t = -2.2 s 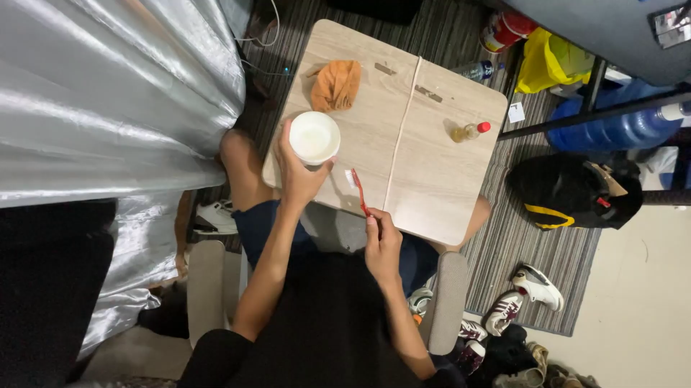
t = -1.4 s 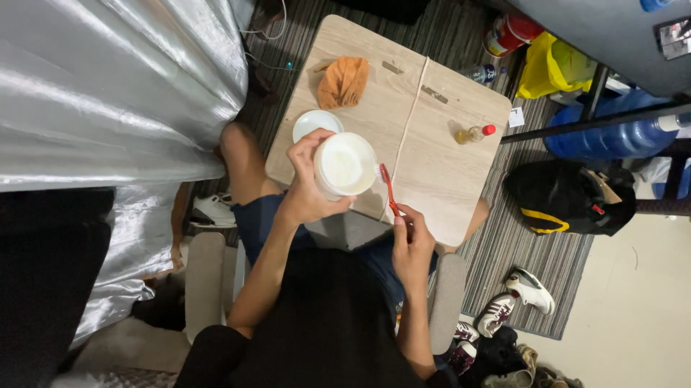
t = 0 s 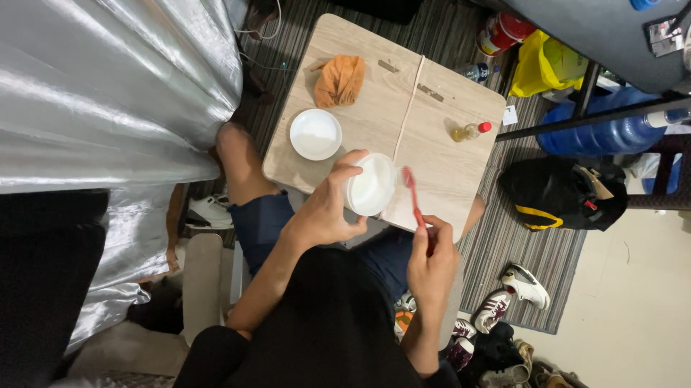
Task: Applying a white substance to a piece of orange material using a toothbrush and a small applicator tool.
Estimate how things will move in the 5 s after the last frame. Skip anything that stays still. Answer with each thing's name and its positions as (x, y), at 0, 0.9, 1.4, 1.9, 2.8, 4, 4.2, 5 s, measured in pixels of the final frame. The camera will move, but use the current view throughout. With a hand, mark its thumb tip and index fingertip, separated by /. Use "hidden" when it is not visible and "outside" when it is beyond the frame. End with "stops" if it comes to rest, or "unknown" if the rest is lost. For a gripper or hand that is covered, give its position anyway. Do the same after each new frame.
white plastic jar: (369, 184) (382, 193) (381, 191) (371, 180) (366, 177) (370, 177) (371, 178) (374, 189)
red toothbrush: (415, 197) (406, 173) (432, 178) (451, 178) (480, 197) (438, 184) (436, 186) (403, 198)
left hand: (364, 214)/(363, 173) (379, 218)/(384, 188) (377, 217)/(375, 180) (372, 208)/(358, 167) (367, 207)/(353, 166) (371, 207)/(357, 166) (371, 208)/(359, 168) (373, 220)/(359, 168)
right hand: (422, 229)/(422, 221) (396, 188)/(398, 179) (407, 194)/(406, 187) (415, 191)/(415, 186) (445, 205)/(444, 203) (421, 212)/(417, 209) (420, 215)/(413, 218) (422, 220)/(417, 217)

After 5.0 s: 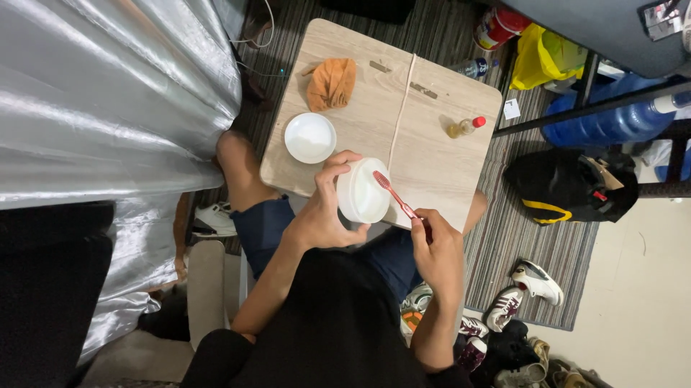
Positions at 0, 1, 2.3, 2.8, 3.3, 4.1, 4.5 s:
white plastic jar: (365, 191) (364, 191) (366, 191) (365, 191) (365, 192) (309, 143) (312, 141)
red toothbrush: (397, 198) (396, 196) (381, 199) (384, 196) (383, 195) (411, 204) (407, 206)
left hand: (366, 221)/(349, 170) (366, 220)/(358, 178) (367, 223)/(356, 185) (366, 222)/(344, 181) (363, 223)/(341, 181) (320, 167)/(292, 143) (329, 165)/(295, 138)
right hand: (418, 219)/(412, 216) (413, 216)/(415, 210) (401, 221)/(393, 215) (401, 220)/(396, 210) (403, 223)/(400, 212) (424, 227)/(418, 227) (416, 226)/(411, 229)

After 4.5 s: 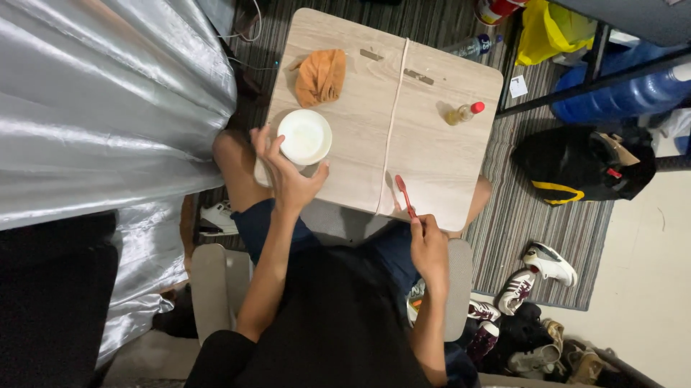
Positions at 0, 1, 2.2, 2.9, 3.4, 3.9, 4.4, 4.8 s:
red toothbrush: (406, 198) (404, 198) (404, 200) (401, 200) (399, 198) (398, 198) (394, 196) (388, 198)
left hand: (323, 162)/(283, 137) (391, 194)/(390, 156) (386, 183)/(388, 150) (386, 191)/(387, 150) (383, 193)/(390, 148) (384, 196)/(391, 150) stops
right hand: (416, 219)/(412, 222) (410, 225)/(409, 204) (408, 227)/(408, 206) (406, 226)/(404, 206) (405, 224)/(403, 203) (405, 223)/(402, 203) (401, 222)/(396, 205) (397, 225)/(393, 206)

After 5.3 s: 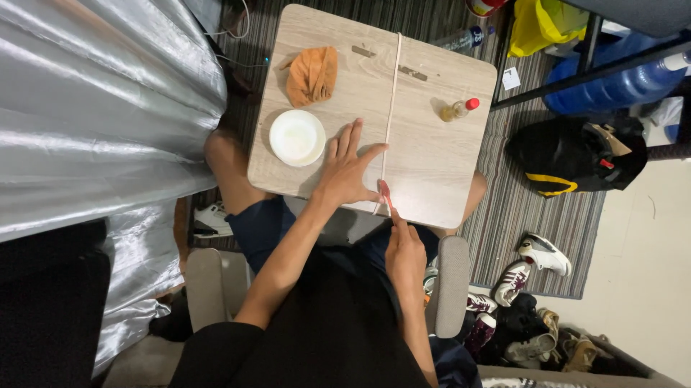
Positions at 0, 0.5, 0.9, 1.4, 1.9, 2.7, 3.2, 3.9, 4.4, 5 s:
red toothbrush: (389, 202) (391, 181) (387, 199) (389, 186) (390, 174) (389, 182) (389, 180) (392, 174) (392, 192) (394, 178)
right hand: (394, 229)/(392, 210) (393, 205)/(392, 192) (391, 225)/(389, 208) (394, 210)/(392, 196) (391, 195)/(390, 184) (390, 206)/(389, 196) (392, 205)/(391, 194) (396, 198)/(394, 185) (394, 217)/(394, 204) (396, 201)/(395, 189)

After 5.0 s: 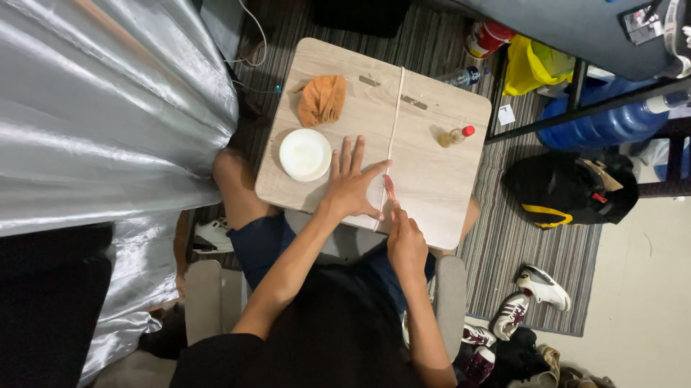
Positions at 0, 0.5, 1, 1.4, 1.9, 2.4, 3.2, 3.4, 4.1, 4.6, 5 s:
red toothbrush: (393, 197) (391, 206) (389, 205) (392, 197) (390, 205) (394, 204) (388, 214) (390, 203) (390, 200) (388, 215) (390, 209)
right hand: (394, 219)/(394, 208) (394, 230)/(393, 218) (393, 230)/(392, 217) (393, 218)/(392, 208) (392, 230)/(392, 218) (395, 227)/(395, 214) (392, 238)/(392, 226) (392, 227)/(392, 214) (396, 224)/(392, 210) (395, 237)/(391, 226) (395, 233)/(391, 221)

